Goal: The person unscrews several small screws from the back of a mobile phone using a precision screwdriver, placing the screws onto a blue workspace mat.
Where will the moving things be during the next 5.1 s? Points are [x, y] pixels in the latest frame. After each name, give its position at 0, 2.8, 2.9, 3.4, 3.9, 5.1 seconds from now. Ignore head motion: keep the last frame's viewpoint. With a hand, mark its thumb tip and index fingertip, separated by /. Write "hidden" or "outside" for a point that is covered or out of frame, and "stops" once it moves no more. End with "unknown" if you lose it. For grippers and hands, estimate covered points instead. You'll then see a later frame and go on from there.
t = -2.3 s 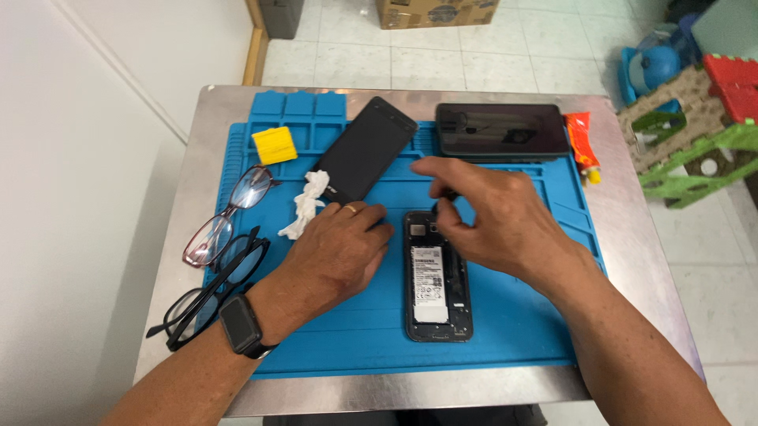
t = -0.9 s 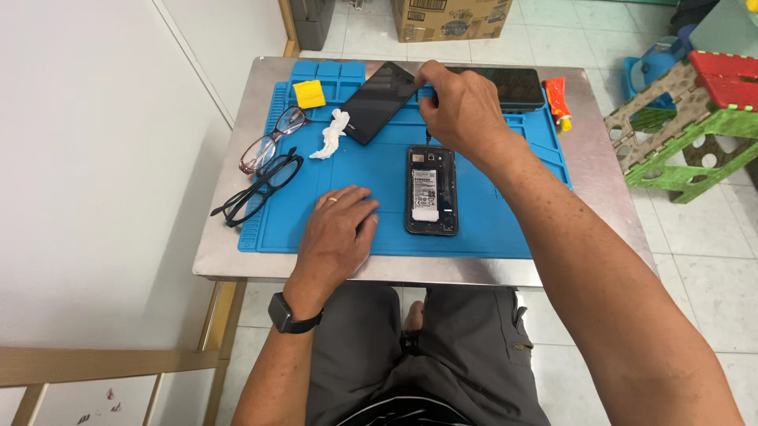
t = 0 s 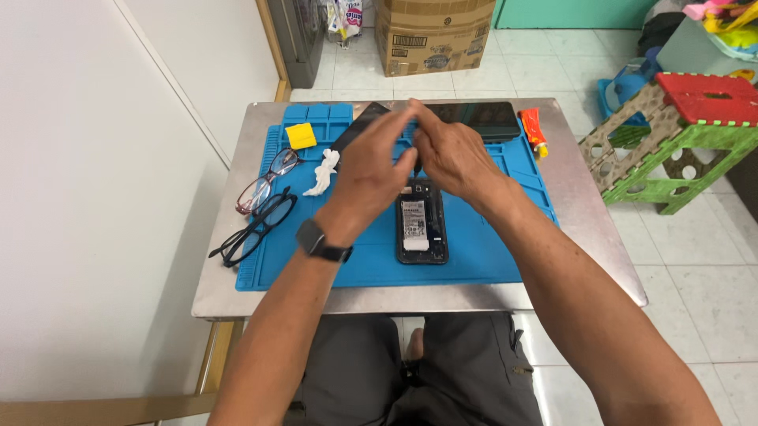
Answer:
black precision screwdriver: [417, 154] [418, 138] [415, 139] [419, 137] [410, 137] hidden
left hand: [414, 153]/[415, 111] [424, 137]/[432, 114] [424, 140]/[426, 111] [420, 152]/[432, 113] [419, 146]/[422, 112] [413, 154]/[433, 126]
right hand: [421, 129]/[411, 114] [737, 59]/[723, 68] [720, 55]/[703, 65] [568, 123]/[566, 144] [562, 123]/[561, 145] [560, 124]/[561, 138]

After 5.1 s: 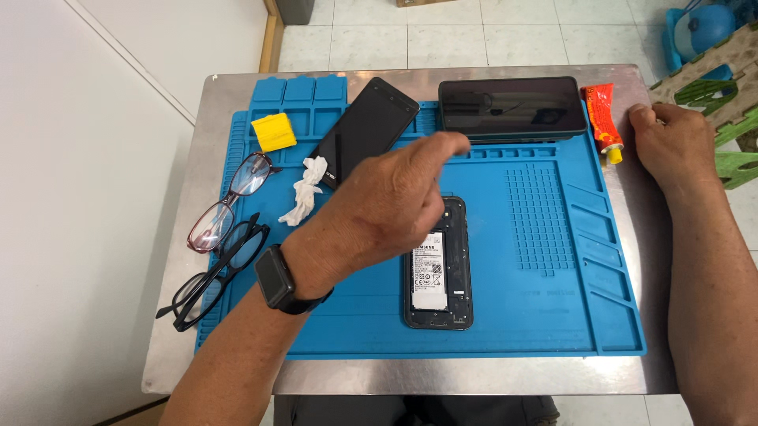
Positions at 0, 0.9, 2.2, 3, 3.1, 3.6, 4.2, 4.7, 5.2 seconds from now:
black precision screwdriver: hidden hidden [395, 182] [403, 195] [404, 196] hidden hidden hidden hidden
left hand: [431, 189]/[465, 149] [432, 191]/[462, 142] [412, 194]/[429, 167] [425, 204]/[419, 178] [429, 204]/[429, 159] [437, 200]/[414, 183] [439, 206]/[422, 175] [422, 219]/[452, 199] [414, 217]/[445, 185]
right hand: [641, 107]/[636, 124] [639, 106]/[635, 127] [639, 105]/[635, 130] [640, 106]/[641, 138] [640, 105]/[641, 139] [640, 106]/[636, 131] [641, 108]/[642, 141] [640, 108]/[637, 134] [649, 107]/[644, 115]

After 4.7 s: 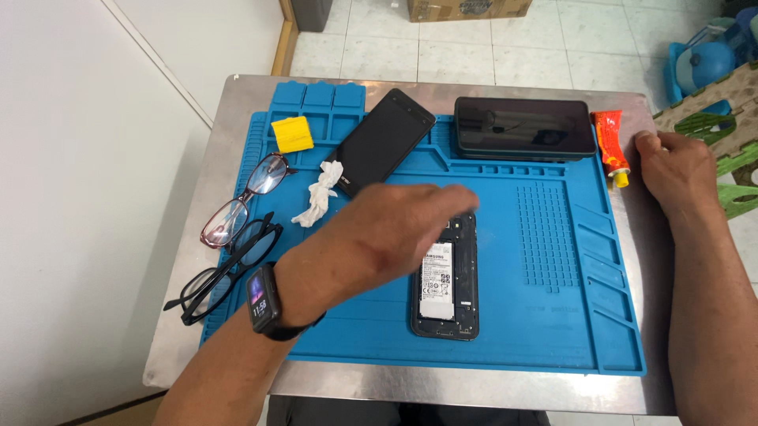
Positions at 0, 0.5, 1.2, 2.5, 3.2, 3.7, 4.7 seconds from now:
left hand: [438, 226]/[469, 209] [431, 223]/[464, 195] [438, 217]/[472, 180] [438, 200]/[434, 175] [448, 198]/[435, 199] [433, 211]/[446, 196] [455, 223]/[455, 178]
right hand: [646, 135]/[641, 160] [655, 135]/[649, 142] [473, 264]/[460, 204] stops

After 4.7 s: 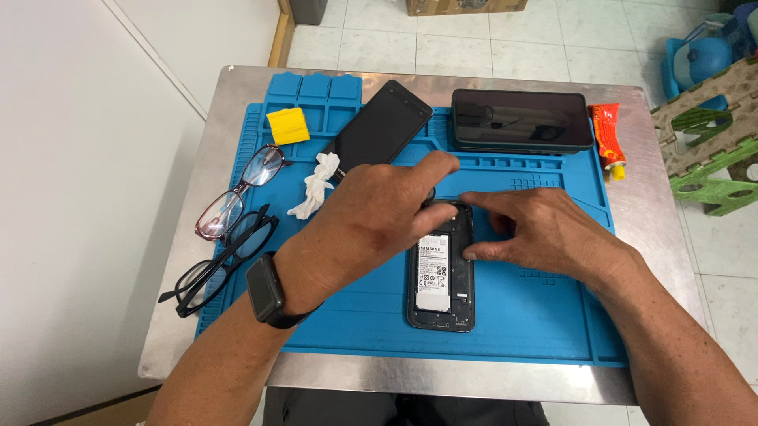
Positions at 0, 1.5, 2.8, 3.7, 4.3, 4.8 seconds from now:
black precision screwdriver: [429, 196] [411, 176] hidden hidden hidden hidden
left hand: [452, 216]/[451, 172] [420, 195]/[438, 159] [443, 197]/[427, 173] [468, 209]/[484, 175] stops
right hand: [474, 258]/[457, 198] [460, 344]/[437, 229] [469, 214]/[462, 200] [468, 218]/[464, 207] [468, 219]/[462, 201] [469, 221]/[462, 199]

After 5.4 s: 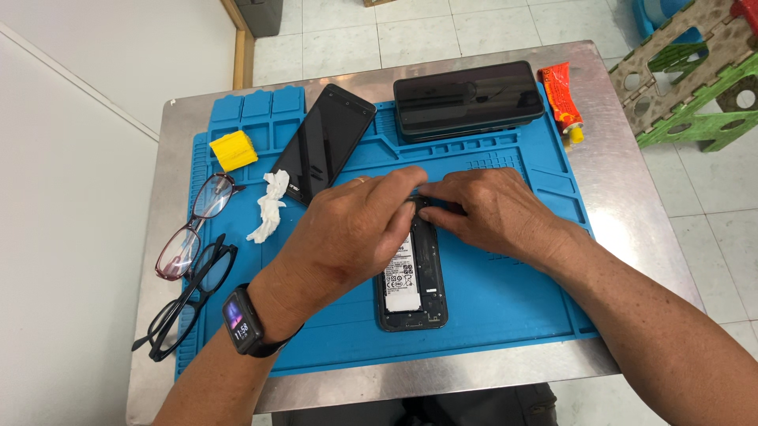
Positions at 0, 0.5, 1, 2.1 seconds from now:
left hand: [408, 207]/[421, 176] [423, 202]/[440, 158] [424, 207]/[432, 168] [423, 218]/[464, 201]
right hand: [427, 213]/[420, 193] [428, 211]/[432, 212] [431, 209]/[439, 214] [450, 205]/[461, 215]

